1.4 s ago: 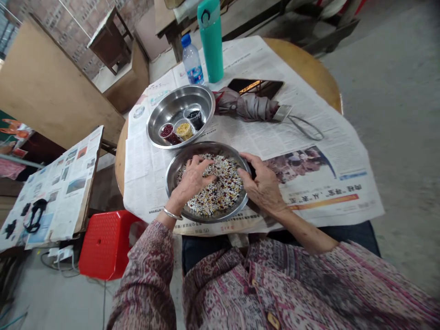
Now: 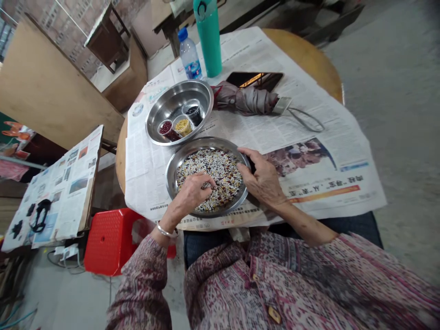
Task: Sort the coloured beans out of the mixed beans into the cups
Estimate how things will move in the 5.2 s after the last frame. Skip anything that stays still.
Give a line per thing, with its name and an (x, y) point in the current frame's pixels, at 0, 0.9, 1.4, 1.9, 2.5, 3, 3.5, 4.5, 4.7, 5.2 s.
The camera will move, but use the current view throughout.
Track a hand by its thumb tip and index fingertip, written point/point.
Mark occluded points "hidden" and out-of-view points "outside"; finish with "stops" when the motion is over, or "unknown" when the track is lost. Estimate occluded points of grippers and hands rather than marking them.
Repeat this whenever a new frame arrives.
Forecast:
left hand: (207, 187)/(214, 188) (229, 189)/(236, 182) (205, 201)/(201, 181) (211, 164)/(215, 160) (227, 196)/(234, 190) (193, 178)/(197, 177) (171, 173)/(175, 176) (176, 173)/(177, 168) stops
right hand: (238, 164)/(235, 151) (239, 164)/(235, 151) (239, 164)/(235, 151) (239, 164)/(235, 151) (239, 164)/(235, 151) (238, 164)/(234, 151) (230, 167)/(223, 161) (212, 201)/(217, 207) (206, 175)/(206, 176) (193, 188)/(187, 191)

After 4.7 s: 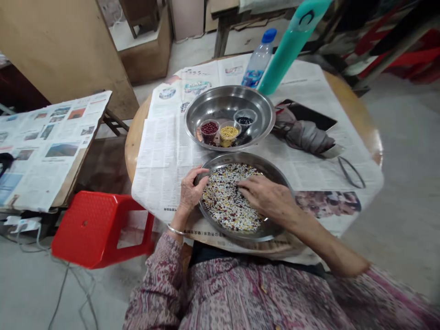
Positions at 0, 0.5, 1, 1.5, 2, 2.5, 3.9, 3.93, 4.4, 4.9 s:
right hand: (241, 189)/(236, 189) (224, 199)/(215, 199) (241, 187)/(236, 186) (227, 203)/(216, 205) (211, 209)/(205, 202) (234, 186)/(229, 179) (251, 190)/(249, 185) (250, 192)/(247, 186) (213, 190)/(207, 191) (233, 187)/(225, 188)

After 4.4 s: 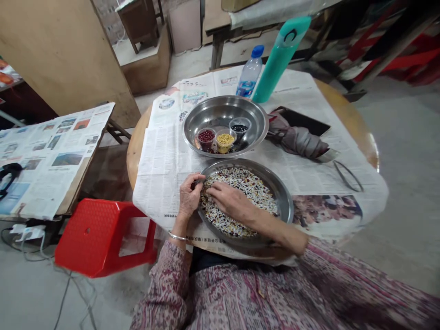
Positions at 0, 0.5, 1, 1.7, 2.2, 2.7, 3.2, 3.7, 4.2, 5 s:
right hand: (213, 196)/(207, 197) (231, 193)/(223, 194) (201, 139)/(199, 142) (204, 138)/(203, 139) (211, 152)/(207, 154) (223, 190)/(219, 192) (234, 204)/(232, 207) (230, 209)/(228, 211) (242, 186)/(238, 182) (258, 209)/(257, 215)

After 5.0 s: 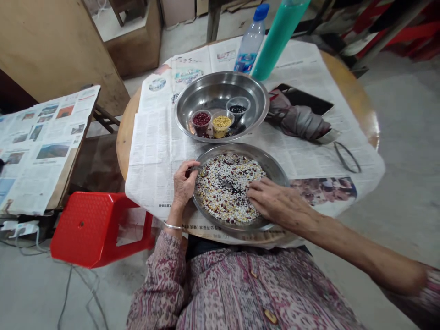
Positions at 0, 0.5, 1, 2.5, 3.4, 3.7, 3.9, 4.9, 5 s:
right hand: (254, 195)/(252, 201) (236, 189)/(232, 193) (225, 187)/(217, 190) (233, 190)/(228, 194) (241, 191)/(236, 192) (230, 187)/(226, 189) (234, 173)/(230, 176) (242, 181)/(234, 178) (233, 190)/(223, 188)

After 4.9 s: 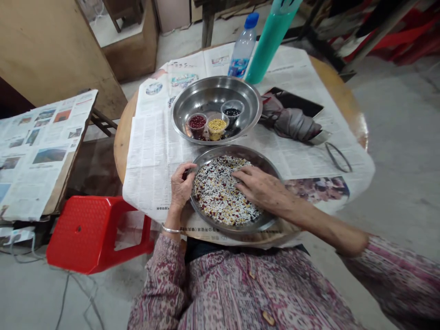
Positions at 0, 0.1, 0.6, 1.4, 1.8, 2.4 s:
yellow bean: hidden hidden (225, 168) (212, 125) hidden hidden
right hand: (238, 182)/(230, 180) (229, 191)/(220, 190) (228, 171)/(222, 172) (213, 124)/(211, 127) (222, 185)/(221, 189) (221, 169)/(221, 168)

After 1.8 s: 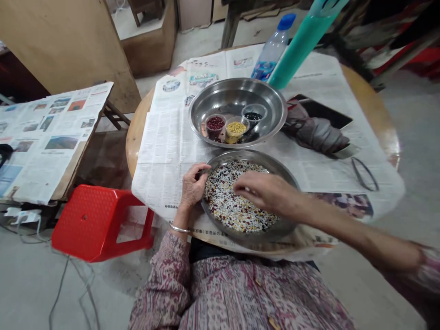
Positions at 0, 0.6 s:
right hand: (236, 188)/(235, 193) (236, 172)/(234, 172)

